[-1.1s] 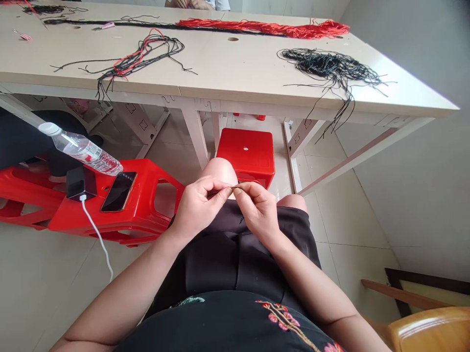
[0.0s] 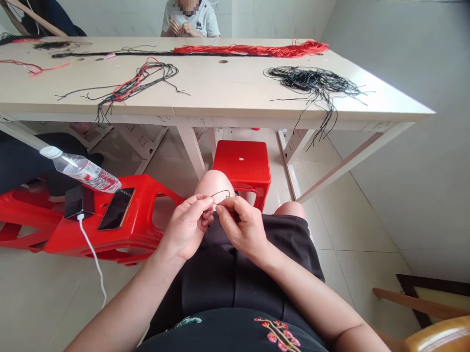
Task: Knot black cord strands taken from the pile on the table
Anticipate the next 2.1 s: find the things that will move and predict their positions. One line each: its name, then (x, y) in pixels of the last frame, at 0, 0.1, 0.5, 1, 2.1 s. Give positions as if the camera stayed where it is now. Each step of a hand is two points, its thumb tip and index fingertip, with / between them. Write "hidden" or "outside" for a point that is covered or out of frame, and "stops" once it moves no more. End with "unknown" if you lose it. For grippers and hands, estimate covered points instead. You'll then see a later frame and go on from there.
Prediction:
black cord strand: (222, 193) (218, 190) (215, 188) (221, 208) (224, 194)
left hand: (215, 199)/(210, 203) (212, 198)/(209, 203) (208, 196)/(207, 202) (225, 211)/(221, 213) (209, 201)/(203, 199)
right hand: (220, 206)/(219, 211) (220, 206)/(221, 215) (221, 213)/(222, 219) (223, 210)/(219, 212) (241, 189)/(245, 195)

